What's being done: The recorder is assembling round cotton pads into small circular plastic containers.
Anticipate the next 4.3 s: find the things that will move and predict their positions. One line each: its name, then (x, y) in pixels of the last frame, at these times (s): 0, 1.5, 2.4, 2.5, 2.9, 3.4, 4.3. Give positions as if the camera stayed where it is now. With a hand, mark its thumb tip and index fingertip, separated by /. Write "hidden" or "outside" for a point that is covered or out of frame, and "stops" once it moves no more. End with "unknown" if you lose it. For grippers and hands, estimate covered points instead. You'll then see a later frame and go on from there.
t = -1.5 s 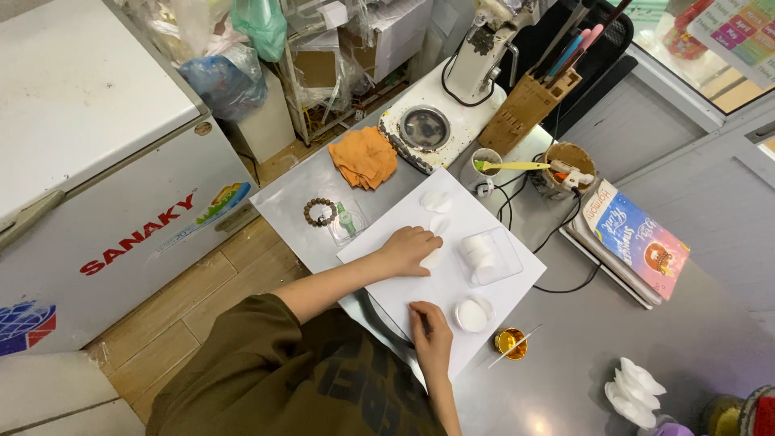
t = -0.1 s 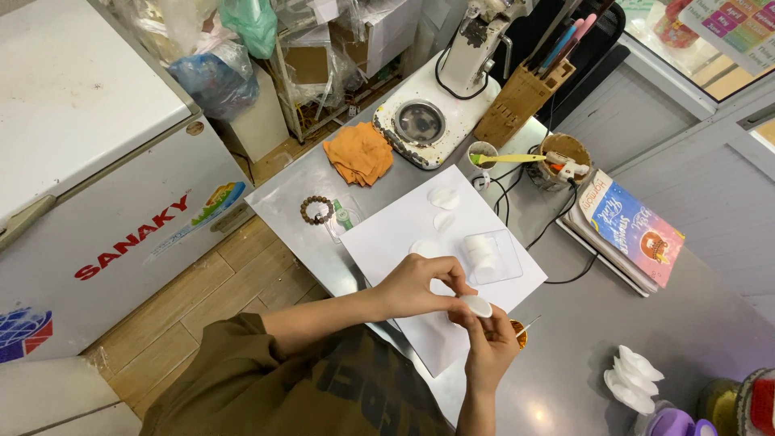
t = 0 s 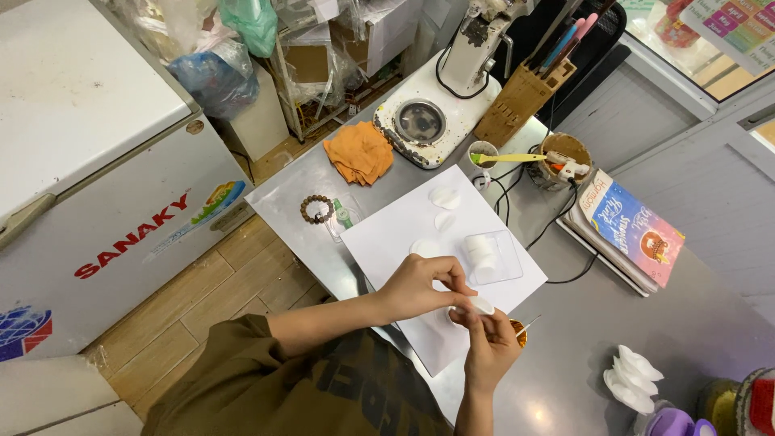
round white cotton pad: (481, 305) (467, 316) (465, 297) (469, 299) (472, 297) (475, 303) (477, 302)
left hand: (469, 307)/(457, 294) (475, 308)/(479, 283) (470, 301)/(464, 295) (472, 291)/(465, 291) (472, 298)/(470, 293) stops
right hand: (473, 313)/(476, 302) (482, 308)/(476, 314) (460, 308)/(462, 311) (463, 302)/(467, 305) (475, 302)/(476, 306) (490, 307)/(488, 307) (484, 308)/(488, 304)

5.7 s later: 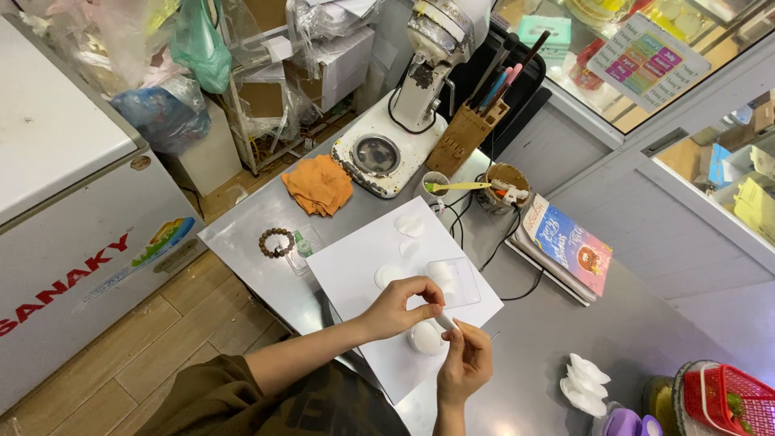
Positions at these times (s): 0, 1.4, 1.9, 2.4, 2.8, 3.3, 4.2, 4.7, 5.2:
round white cotton pad: (444, 321) (439, 311) (438, 310) (430, 312) (441, 306) (433, 314) (424, 321) (384, 233) (393, 235)
left hand: (438, 309)/(437, 305) (438, 316)/(437, 313) (437, 312)/(430, 307) (427, 304)/(424, 299) (438, 324)/(446, 292) (432, 315)/(425, 309) (423, 344)/(437, 309) (378, 246)/(388, 225) (392, 295)/(401, 259)
right hand: (457, 329)/(458, 325) (447, 323)/(449, 319) (452, 323)/(455, 318) (442, 323)/(442, 313) (446, 321)/(446, 318) (436, 324)/(441, 320) (437, 326)/(417, 312) (431, 337)/(424, 316) (436, 344)/(428, 327)

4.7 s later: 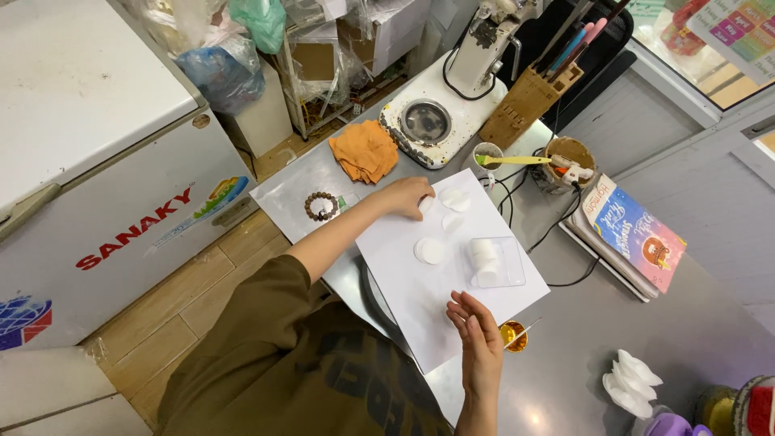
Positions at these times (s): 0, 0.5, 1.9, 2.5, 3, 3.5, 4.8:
round white cotton pad: hidden (437, 254) (487, 328) (488, 331) (493, 321) (500, 319) (478, 296)
left hand: (420, 219)/(432, 197) (432, 269)/(443, 233) (477, 341)/(483, 322) (476, 342)/(488, 324) (487, 332)/(491, 306) (488, 318)/(481, 297) (479, 303)/(477, 292)
right hand: (470, 315)/(464, 294) (475, 323)/(467, 305) (512, 334)/(485, 300) (512, 341)/(488, 301) (493, 341)/(488, 312) (490, 323)/(494, 316) (482, 304)/(481, 306)

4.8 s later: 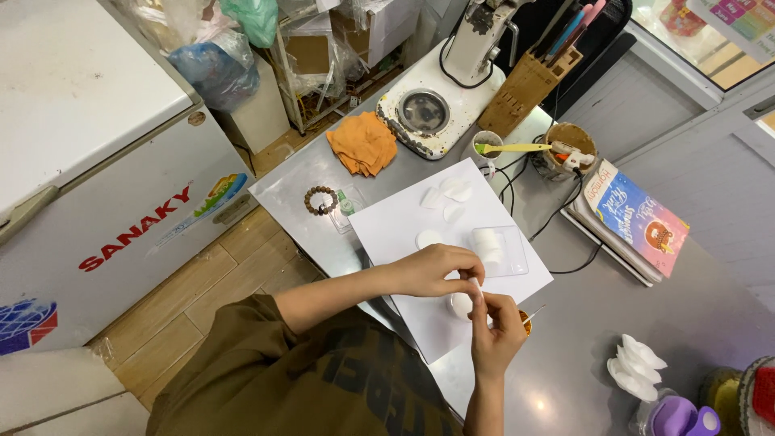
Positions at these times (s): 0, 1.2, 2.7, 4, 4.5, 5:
round white cotton pad: (476, 288) (470, 292) (478, 291) (481, 281) (476, 280) (455, 284)
left hand: (477, 295)/(474, 284) (470, 289)/(466, 283) (478, 283)/(479, 262) (477, 295)/(494, 266) (470, 283)/(489, 259) (446, 288)/(459, 275)
right hand: (480, 295)/(479, 298) (469, 295)/(472, 293) (488, 292)/(490, 291) (498, 289)/(494, 288) (483, 293)/(471, 284) (459, 291)/(461, 284)

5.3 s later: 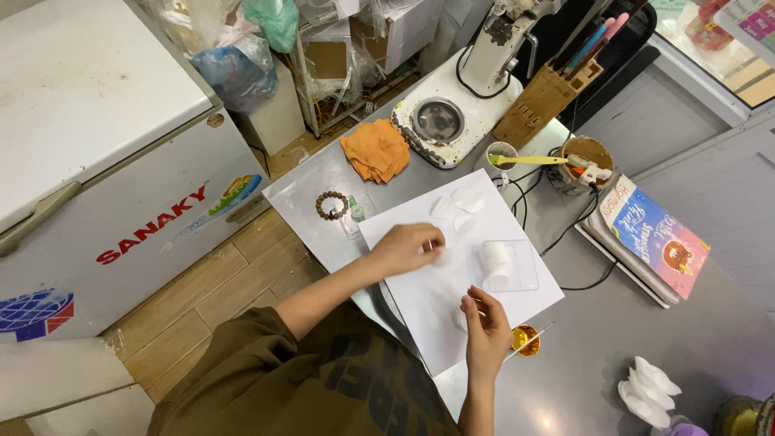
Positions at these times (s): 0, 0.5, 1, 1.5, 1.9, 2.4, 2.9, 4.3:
round white cotton pad: (438, 253) (451, 212) (429, 189) (438, 214) (439, 210) (442, 213) stops
round white cotton pad: hidden hidden (437, 252) (437, 252) (437, 252) (437, 252) (440, 250) (473, 296)
left hand: (439, 253)/(438, 247) (444, 216)/(447, 208) (425, 189)/(423, 183) (436, 216)/(436, 213) (435, 208)/(432, 203) (448, 209)/(452, 201) (436, 264)/(452, 234) (461, 311)/(462, 284)
right hand: (466, 301)/(472, 289) (470, 310)/(471, 300) (473, 312)/(472, 304) (469, 313)/(467, 305) (466, 313)/(464, 305) (463, 315)/(462, 307) (465, 318)/(463, 309) (489, 308)/(466, 303)

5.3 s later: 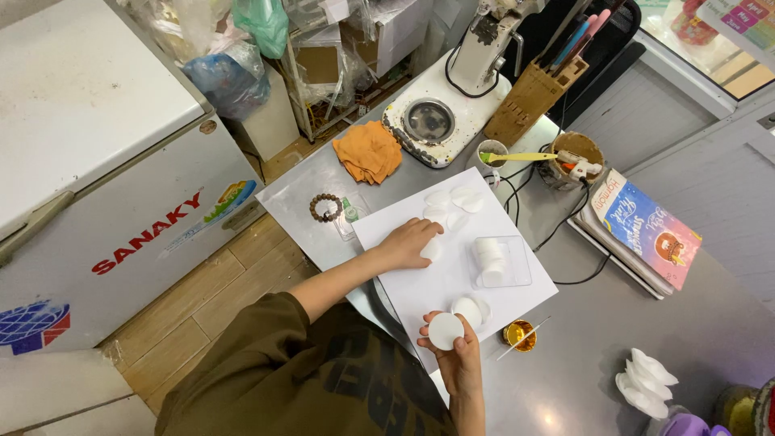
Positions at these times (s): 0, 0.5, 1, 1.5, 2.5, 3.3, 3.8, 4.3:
round white cotton pad: (446, 331) (451, 312) (466, 320) (474, 307) (462, 297) (473, 296) stops
left hand: (426, 261)/(440, 232) (445, 317)/(444, 290) (452, 338)/(454, 320) (463, 319)/(462, 301) (472, 298)/(484, 282) (463, 284)/(460, 264) (458, 281)/(456, 267) (463, 285)/(470, 272)
right hand: (460, 337)/(443, 324) (472, 317)/(448, 299) (492, 327)/(465, 297) (481, 317)/(483, 305) (464, 303)/(469, 296) (469, 301)/(477, 295) stops

